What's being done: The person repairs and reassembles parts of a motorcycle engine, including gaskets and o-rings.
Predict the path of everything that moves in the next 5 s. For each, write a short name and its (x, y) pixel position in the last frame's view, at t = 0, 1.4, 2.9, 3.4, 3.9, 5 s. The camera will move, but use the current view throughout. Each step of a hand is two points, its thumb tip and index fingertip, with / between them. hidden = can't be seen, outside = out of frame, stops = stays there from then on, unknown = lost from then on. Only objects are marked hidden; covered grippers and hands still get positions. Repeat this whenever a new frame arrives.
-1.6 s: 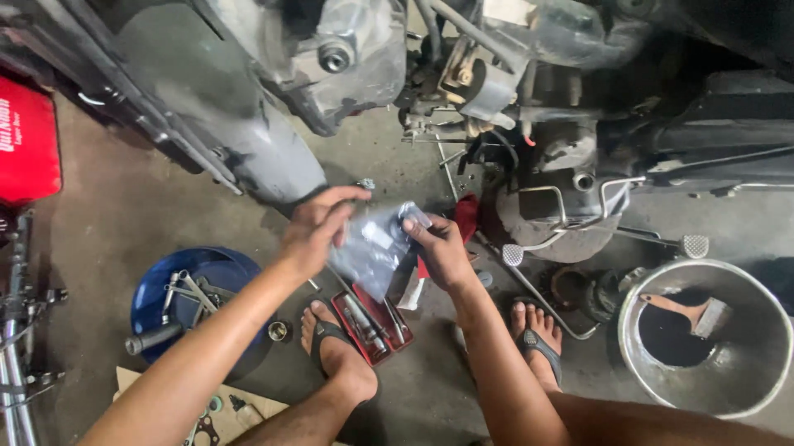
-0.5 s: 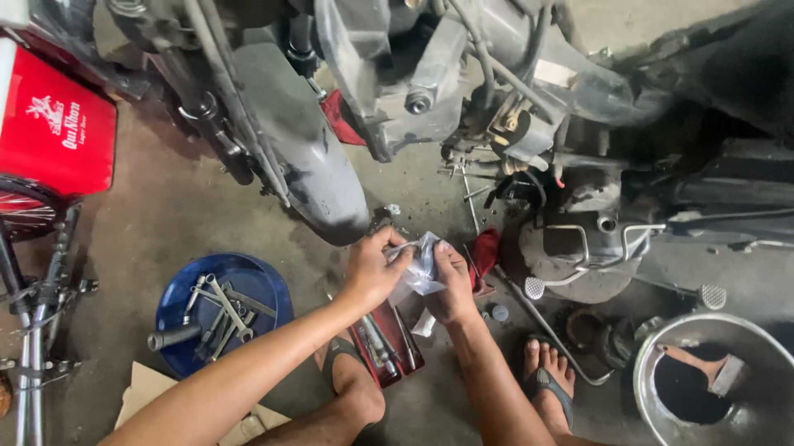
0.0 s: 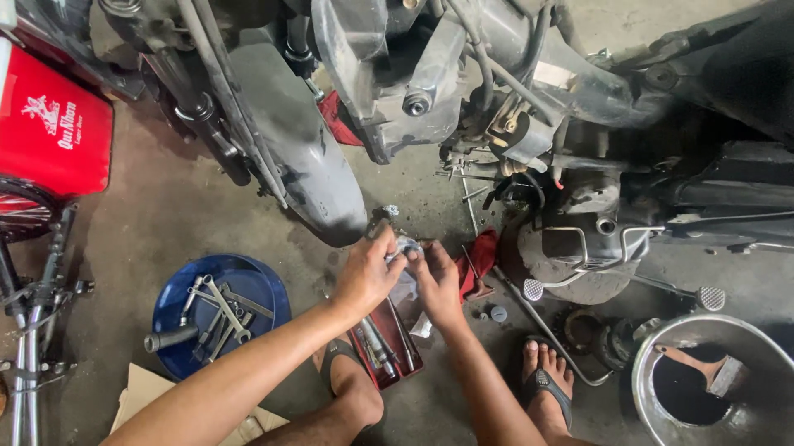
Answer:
clear plastic bag: (403, 270) (456, 175) stops
sealant tube with nozzle: (422, 325) (422, 325) (394, 279) (391, 281) (392, 283) (404, 275)
red rag: (476, 260) (460, 267) (490, 255) stops
left hand: (406, 255)/(390, 247) (396, 251)/(396, 244) (404, 291)/(388, 280) (401, 294)/(387, 279) (402, 297)/(386, 279) (417, 285)/(418, 264)
right hand: (411, 256)/(410, 253) (430, 289)/(441, 300) (425, 259)/(422, 252) (428, 254)/(424, 257) (443, 261)/(435, 246) (436, 254)/(436, 251)

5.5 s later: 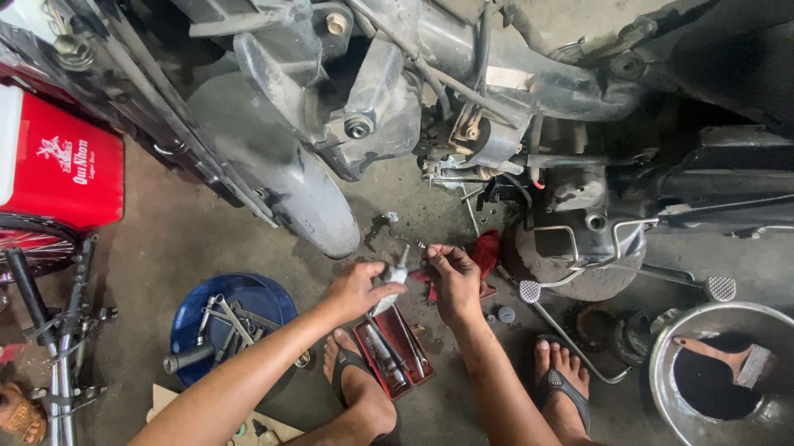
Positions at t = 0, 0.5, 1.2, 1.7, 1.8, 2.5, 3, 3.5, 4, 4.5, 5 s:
sealant tube with nozzle: (391, 284) (394, 288) (393, 289) (393, 289) (393, 289) (394, 289) (418, 317) (458, 327) stops
small metal bolt: (423, 247) (420, 248) (418, 249) (418, 250) (417, 250) (420, 253) (446, 247) (435, 257) (431, 254) (433, 262) (435, 259)
left hand: (403, 289)/(393, 281) (405, 297)/(392, 285) (402, 296)/(393, 289) (404, 297)/(397, 285) (405, 297)/(395, 288) (406, 297)/(395, 289) (424, 311)/(400, 298) (426, 268)/(420, 252) (427, 265)/(425, 254) (432, 270)/(430, 259) (431, 267)/(430, 252)
right hand: (435, 251)/(433, 248) (431, 251)/(427, 249) (428, 251)/(424, 252) (428, 250)/(422, 255) (428, 249)/(422, 255) (430, 248)/(422, 261) (454, 245)/(455, 259) (444, 253)/(445, 261) (450, 247)/(435, 261) (441, 265)/(424, 255) (441, 262)/(433, 255)

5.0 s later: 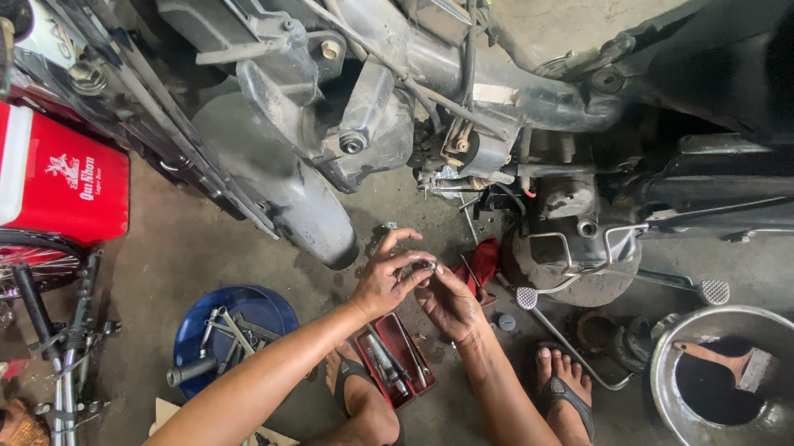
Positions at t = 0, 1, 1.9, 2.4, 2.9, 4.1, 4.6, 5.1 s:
small metal bolt: (433, 266) (475, 248) (482, 236) (484, 234) (480, 233) hidden hidden hidden
dark timing chain: hidden (471, 225) (464, 208) (461, 208) (460, 207) (462, 208) stops
left hand: (429, 274)/(428, 259) (480, 235)/(474, 222) (473, 218)/(457, 204) (476, 213)/(466, 200) (473, 212)/(472, 199) (469, 215)/(465, 200) (474, 217)/(463, 202) (477, 209)/(473, 203)
right hand: (439, 269)/(431, 262) (485, 256)/(476, 250) (492, 246)/(484, 228) (494, 245)/(486, 236) (493, 243)/(485, 227) (503, 240)/(489, 222) (504, 242)/(505, 241) (510, 230)/(506, 223)

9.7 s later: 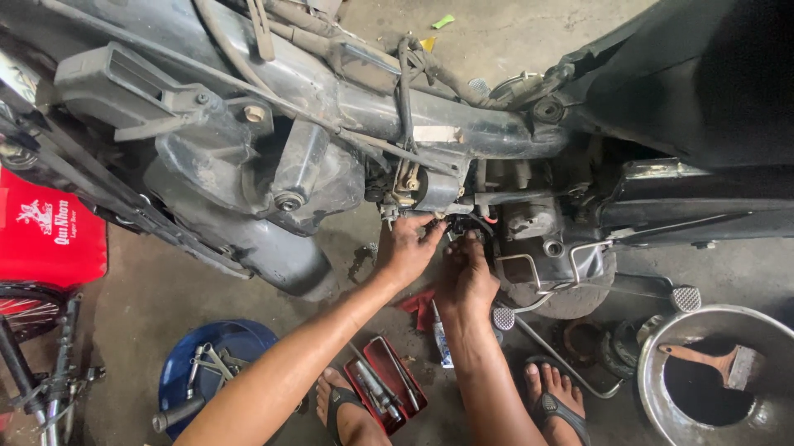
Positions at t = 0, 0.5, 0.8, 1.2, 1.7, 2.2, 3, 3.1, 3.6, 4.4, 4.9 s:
dark timing chain: (429, 227) (426, 227) (431, 229) hidden hidden hidden (417, 209) (417, 209) (417, 209) hidden hidden
left hand: (442, 227)/(430, 219) (444, 228)/(444, 225) (446, 227)/(448, 223) (442, 218)/(440, 214) (433, 224)/(433, 225) (405, 253)/(417, 236) (403, 249)/(413, 218) (404, 246)/(418, 216) (411, 242)/(433, 220) (440, 245)/(446, 215) (438, 244)/(447, 214)
right hand: (472, 237)/(470, 243) (472, 236)/(470, 239) (476, 236)/(467, 239) (474, 237)/(466, 240) (446, 245)/(442, 220) (395, 256)/(401, 220) (432, 244)/(421, 211) (436, 245)/(422, 208) (379, 246)/(403, 213) (481, 231)/(473, 226) (485, 231)/(475, 232)

